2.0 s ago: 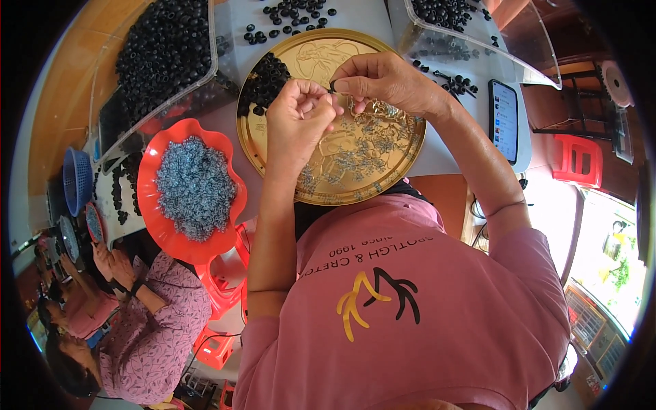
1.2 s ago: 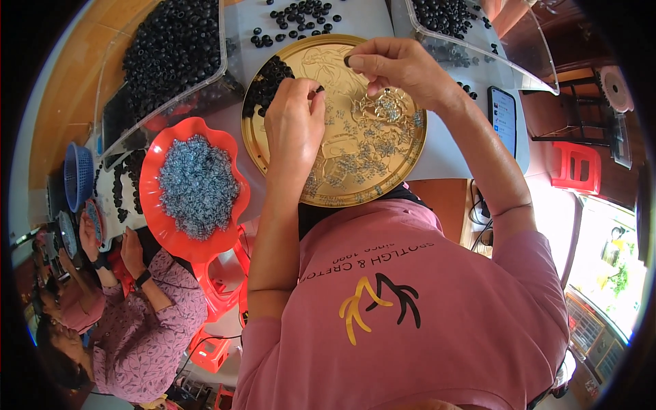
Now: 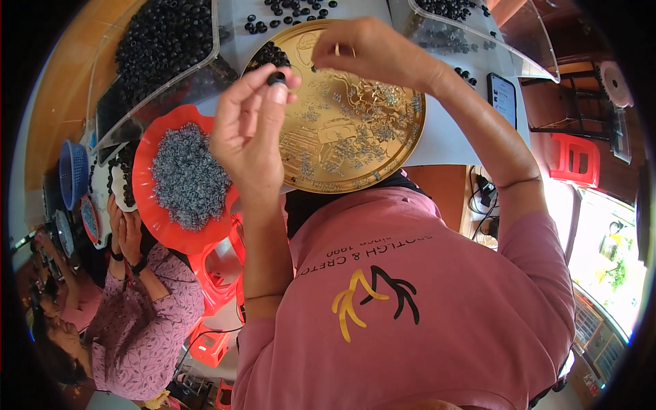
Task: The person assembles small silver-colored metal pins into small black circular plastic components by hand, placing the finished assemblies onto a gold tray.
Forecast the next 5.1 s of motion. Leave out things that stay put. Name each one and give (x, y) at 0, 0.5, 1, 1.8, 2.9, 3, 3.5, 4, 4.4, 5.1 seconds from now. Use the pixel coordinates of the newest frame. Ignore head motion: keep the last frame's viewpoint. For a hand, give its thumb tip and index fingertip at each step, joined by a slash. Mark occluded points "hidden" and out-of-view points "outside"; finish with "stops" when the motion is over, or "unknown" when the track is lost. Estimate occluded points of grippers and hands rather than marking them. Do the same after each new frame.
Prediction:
black round plastic cap: (277, 78) (297, 104) (310, 99) (333, 136) (323, 107) (323, 105) (329, 105) (335, 117) (306, 109) (304, 99)
left hand: (281, 89)/(269, 67) (298, 110)/(294, 94) (310, 106)/(306, 91) (328, 142)/(328, 126) (321, 118)/(314, 97) (322, 116)/(316, 97) (326, 116)/(326, 97) (331, 124)/(333, 106) (305, 117)/(305, 102) (301, 105)/(300, 88)
right hand: (321, 55)/(320, 51) (329, 86)/(330, 83) (323, 98)/(321, 93) (334, 132)/(336, 120) (338, 107)/(334, 96) (338, 106)/(335, 97) (341, 105)/(341, 96) (342, 108)/(340, 103) (318, 73)/(320, 60) (324, 80)/(315, 73)

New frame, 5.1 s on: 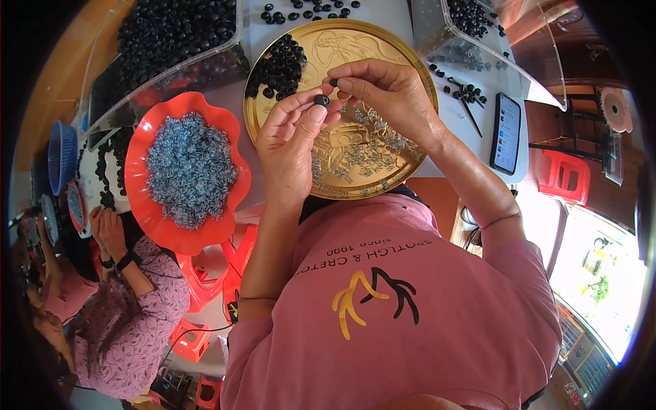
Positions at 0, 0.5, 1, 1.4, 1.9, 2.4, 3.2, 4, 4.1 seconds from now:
black round plastic cap: (322, 100) (328, 101) (332, 99) (333, 97) (336, 95) (344, 101) (350, 105) hidden hidden
small black plastic insert: (333, 82) (345, 86) (355, 87) (346, 95) (348, 97) (350, 100) (358, 102) hidden hidden
left hand: (318, 107)/(318, 89) (325, 108)/(325, 92) (328, 104)/(329, 87) (332, 102)/(330, 89) (338, 100)/(333, 86) (344, 114)/(339, 91) (354, 120)/(348, 98) (380, 133)/(387, 109) (382, 137)/(390, 114)
right hand: (343, 83)/(333, 74) (355, 82)/(342, 72) (366, 85)/(349, 79) (358, 95)/(349, 82) (354, 98)/(353, 90) (361, 99)/(354, 92) (377, 91)/(358, 105) (435, 87)/(416, 76) (464, 55)/(446, 40)

